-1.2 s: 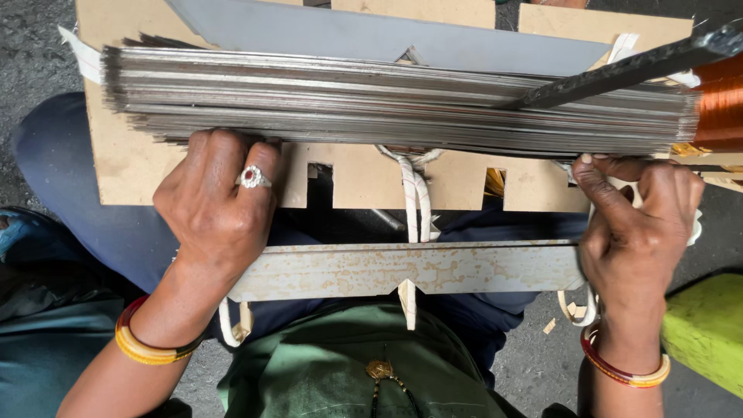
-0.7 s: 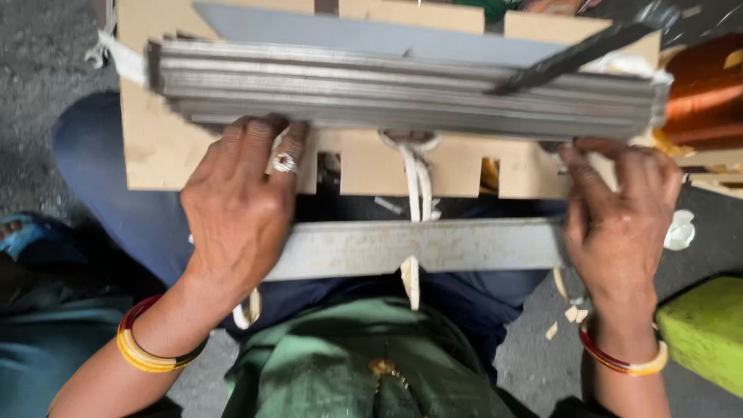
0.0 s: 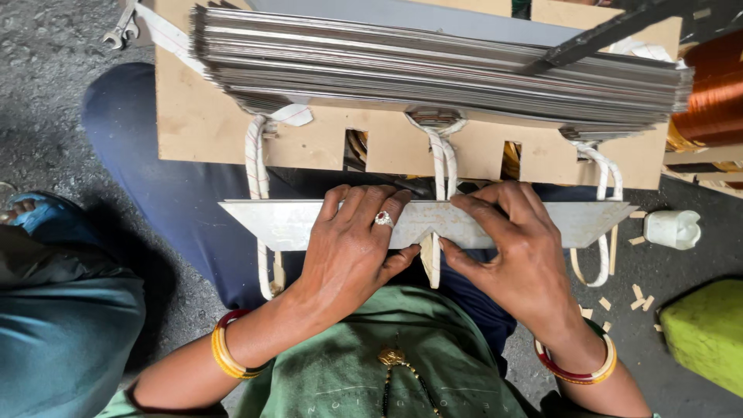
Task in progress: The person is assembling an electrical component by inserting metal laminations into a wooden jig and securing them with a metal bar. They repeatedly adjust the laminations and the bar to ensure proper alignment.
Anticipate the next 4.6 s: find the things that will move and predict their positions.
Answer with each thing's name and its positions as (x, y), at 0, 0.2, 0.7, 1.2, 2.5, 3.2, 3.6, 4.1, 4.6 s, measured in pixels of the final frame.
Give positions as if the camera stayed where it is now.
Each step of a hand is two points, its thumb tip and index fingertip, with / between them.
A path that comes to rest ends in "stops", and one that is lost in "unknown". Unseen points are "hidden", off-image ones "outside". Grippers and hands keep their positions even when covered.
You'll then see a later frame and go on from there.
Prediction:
thin steel lamination strip: (427, 219) (434, 219) (395, 199) (390, 121) (435, 107) (428, 108) (428, 107) (431, 106) hidden
left hand: (413, 249)/(401, 194) (418, 259)/(408, 198) (247, 188)/(244, 168) (191, 107)/(198, 78) (280, 104)/(280, 95) (286, 108)/(279, 107) (276, 106)/(284, 99) (306, 100)/(309, 103) (362, 177)/(348, 129)
right hand: (448, 242)/(456, 197) (458, 243)/(473, 201) (485, 232)/(489, 210) (466, 154)/(464, 133) (489, 117)/(500, 134) (491, 119)/(501, 133) (509, 129)/(495, 119) (510, 119)/(506, 127) (493, 168)/(496, 143)

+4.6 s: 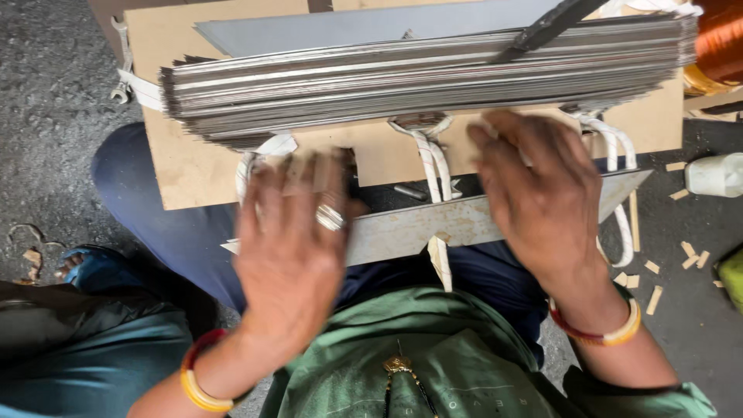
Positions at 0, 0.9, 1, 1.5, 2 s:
thin steel lamination strip: (435, 222) (430, 212) (432, 210) (460, 123) (452, 118)
left hand: (351, 198)/(326, 157) (399, 250)/(413, 219) (385, 245)/(400, 210) (426, 149)/(457, 119) (416, 148)/(444, 122)
right hand: (484, 164)/(481, 140) (450, 230)/(470, 211) (490, 229)/(487, 203) (682, 95)/(676, 92) (693, 94)/(687, 103)

